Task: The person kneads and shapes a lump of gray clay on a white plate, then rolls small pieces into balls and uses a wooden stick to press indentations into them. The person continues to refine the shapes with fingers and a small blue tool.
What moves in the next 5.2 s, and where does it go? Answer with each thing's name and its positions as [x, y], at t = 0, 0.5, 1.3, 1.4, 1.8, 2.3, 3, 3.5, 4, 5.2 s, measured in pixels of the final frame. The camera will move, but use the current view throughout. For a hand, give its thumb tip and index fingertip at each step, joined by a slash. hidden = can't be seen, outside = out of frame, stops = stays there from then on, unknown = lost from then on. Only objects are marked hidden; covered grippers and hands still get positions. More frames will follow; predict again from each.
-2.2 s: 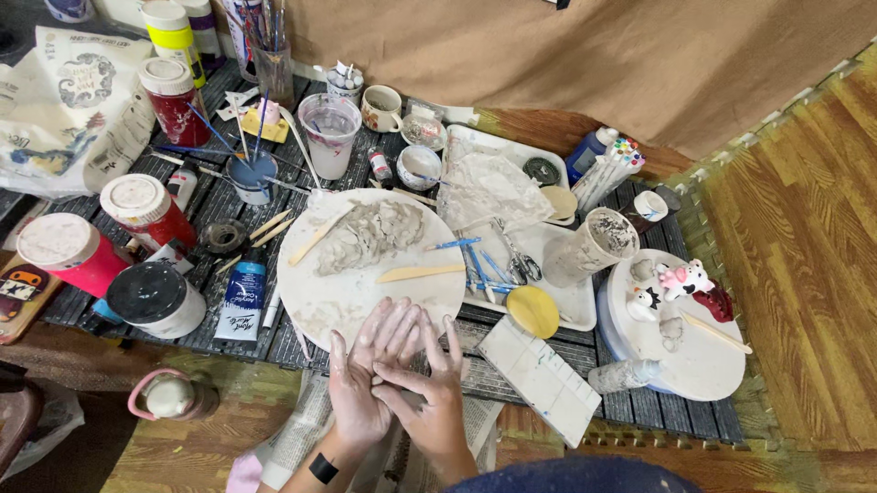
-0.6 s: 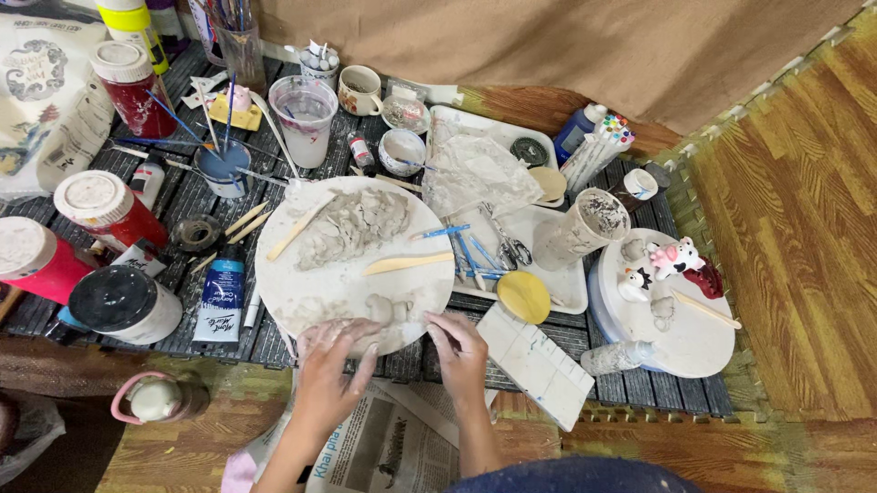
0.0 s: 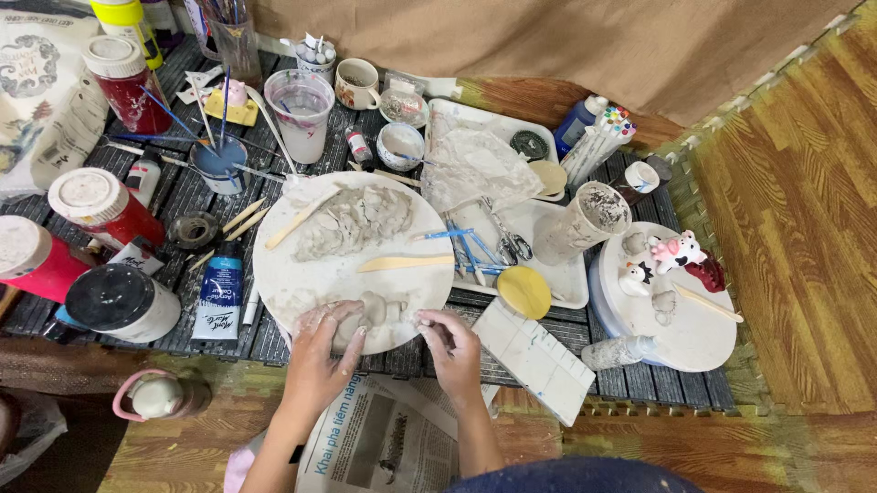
small gray clay ball: [364, 320] [364, 320] [409, 357] [392, 362] [366, 376] [374, 376] [387, 376] [402, 368] [417, 360] [358, 376]
left hand: [361, 334]/[358, 306] [361, 332]/[357, 304] [376, 348]/[386, 314] [354, 331]/[393, 307] [341, 317]/[389, 304] [327, 364]/[376, 315] [332, 320]/[408, 295] [312, 334]/[377, 324] [421, 382]/[419, 354] [329, 325]/[379, 302]
right hand: [421, 330]/[421, 316] [420, 325]/[421, 313] [412, 360]/[412, 347] [398, 367]/[398, 354] [383, 377]/[381, 347] [381, 444]/[353, 337] [398, 377]/[401, 368] [484, 322]/[483, 364] [471, 327]/[414, 325] [394, 364]/[387, 322]

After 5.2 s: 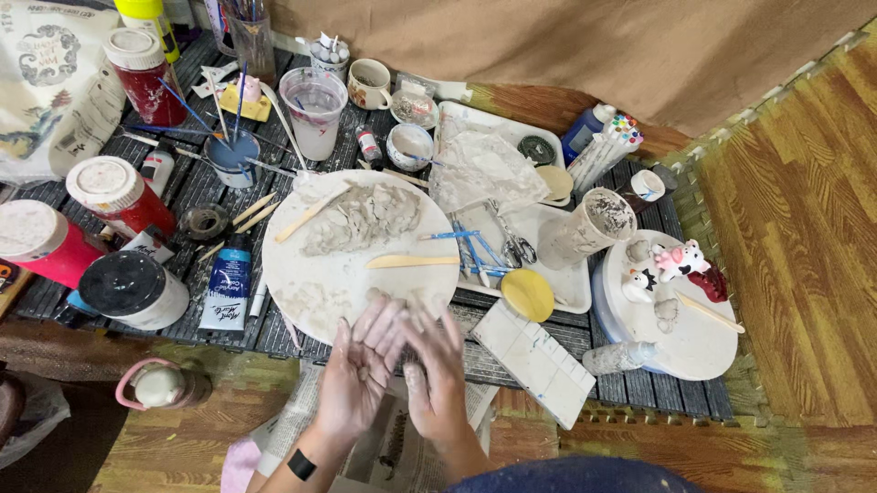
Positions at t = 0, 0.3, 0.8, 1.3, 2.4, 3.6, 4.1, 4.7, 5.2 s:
small gray clay ball: [363, 373] [366, 375] [370, 378] [375, 382] [336, 325] [393, 328] [373, 315] [384, 300] [381, 299]
left hand: [336, 321]/[385, 299] [336, 356]/[372, 331] [366, 331]/[407, 306] [350, 328]/[399, 302] [342, 327]/[340, 307] [365, 338]/[349, 301] [371, 328]/[324, 288] [356, 323]/[316, 268] [356, 311]/[309, 268]
right hand: [401, 359]/[395, 318] [342, 430]/[350, 316] [445, 351]/[455, 291] [380, 391]/[385, 372] [420, 342]/[418, 327] [400, 328]/[410, 321] [380, 316]/[378, 306] [382, 300]/[379, 293] [385, 297]/[383, 291]

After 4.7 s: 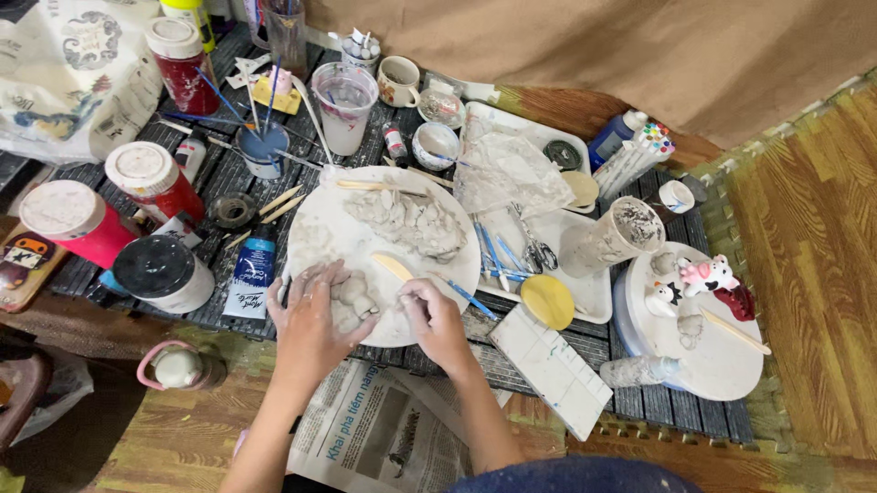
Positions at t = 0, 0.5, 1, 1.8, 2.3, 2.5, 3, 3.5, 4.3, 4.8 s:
small gray clay ball: [404, 300] [401, 298] [395, 299] [380, 314] [380, 311] [379, 312] [386, 316] [387, 312] [400, 302] [398, 304]
left hand: [376, 320]/[340, 264] [377, 309]/[334, 264] [378, 314]/[329, 260] [376, 330]/[332, 276] [377, 331]/[332, 277] [376, 329]/[335, 278] [383, 330]/[334, 275] [382, 334]/[337, 283] [391, 314]/[334, 271] [383, 312]/[340, 267]
right hand: [402, 299]/[400, 292] [405, 297]/[403, 291] [401, 301]/[400, 294] [387, 317]/[387, 305] [394, 315]/[392, 303] [389, 312]/[392, 302] [396, 320]/[399, 306] [390, 316]/[399, 304] [402, 301]/[401, 298] [402, 306]/[399, 299]

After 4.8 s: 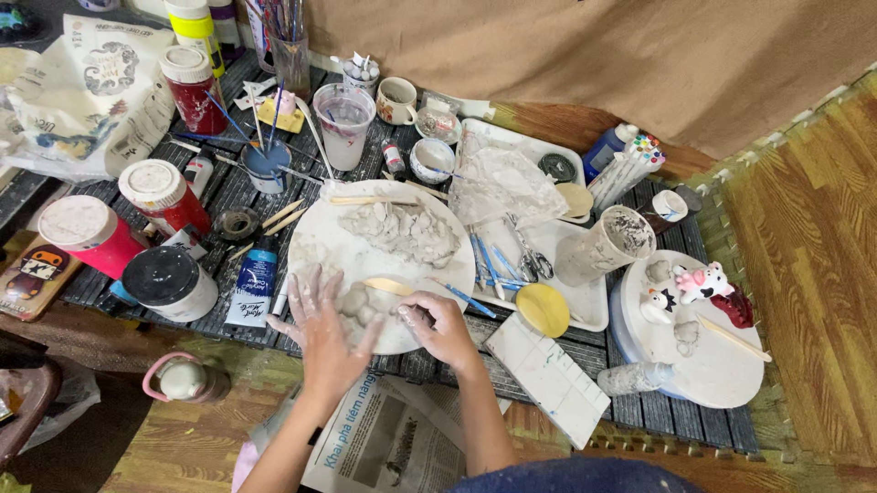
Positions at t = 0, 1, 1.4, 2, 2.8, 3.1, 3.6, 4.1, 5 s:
small gray clay ball: [397, 311] [392, 315] [394, 317] [399, 321] [399, 327] [395, 327] [396, 331] [396, 351] [376, 366]
blue-handled sculpting tool: [466, 299] [466, 299] [466, 299] [466, 299] [466, 299] [466, 299] [466, 299] [466, 299] [385, 357]
left hand: [382, 318]/[340, 275] [370, 334]/[354, 299] [379, 336]/[349, 296] [395, 329]/[352, 290] [401, 349]/[370, 286] [398, 340]/[366, 285] [395, 342]/[368, 290] [388, 365]/[391, 347] [376, 378]/[374, 362]
right hand: [401, 313]/[398, 306] [400, 316]/[405, 306] [411, 327]/[404, 315] [423, 328]/[407, 319] [406, 326]/[405, 310] [402, 326]/[405, 315] [406, 331]/[412, 320] [430, 338]/[428, 327] [468, 374]/[454, 371]

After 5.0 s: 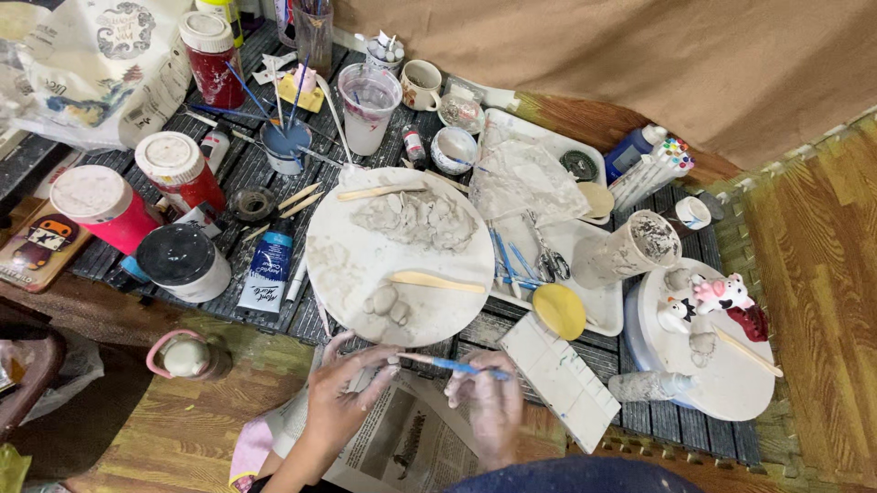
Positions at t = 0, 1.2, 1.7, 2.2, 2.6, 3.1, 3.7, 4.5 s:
small gray clay ball: [393, 360] [394, 366] [379, 352] [371, 339] stops
blue-handled sculpting tool: [454, 366] [452, 371] [482, 343] [468, 298] [446, 300] [447, 300] [453, 302] [482, 288]
left hand: [393, 372]/[392, 356] [392, 376]/[393, 355] [378, 360]/[379, 342] [370, 351]/[371, 333] stops
right hand: [485, 374]/[470, 369] [482, 376]/[471, 369] [487, 340]/[484, 342] [453, 303]/[449, 298] [431, 306]/[430, 301] [435, 307]/[430, 305] [439, 306]/[433, 303] [468, 301]/[468, 301]

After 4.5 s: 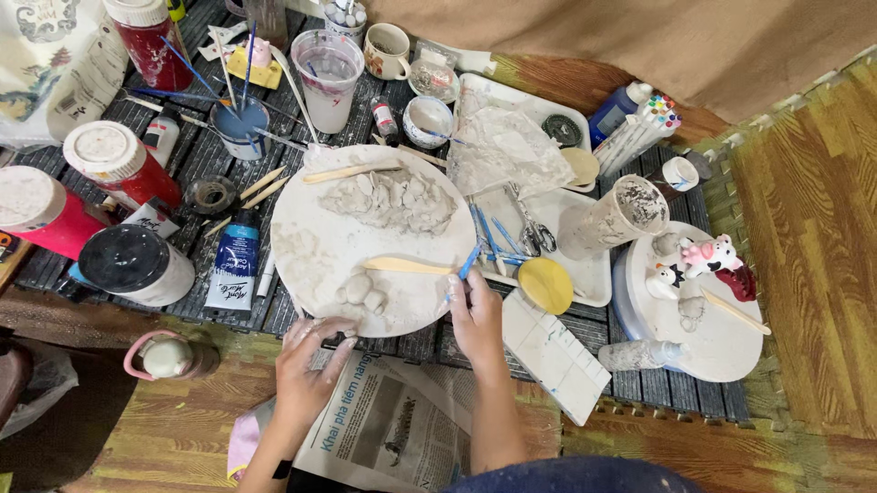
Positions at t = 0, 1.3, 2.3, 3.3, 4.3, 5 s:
small gray clay ball: [351, 333] [363, 342] [372, 341] [367, 335] [369, 338] [395, 343]
blue-handled sculpting tool: [466, 267] [418, 254] stops
thin blue paintbrush: [448, 138] [467, 116] [461, 330] [447, 281] [445, 237] [445, 237]
left hand: [353, 342]/[349, 325] [361, 348]/[356, 321] [368, 353]/[367, 337] [363, 343]/[365, 329] [368, 350]/[368, 332] [390, 359]/[387, 337]
right hand: [453, 281]/[453, 281] [485, 118]/[487, 130] [509, 322]/[488, 322] [474, 268]/[459, 273] [414, 307]/[420, 297] [399, 353]/[399, 335]

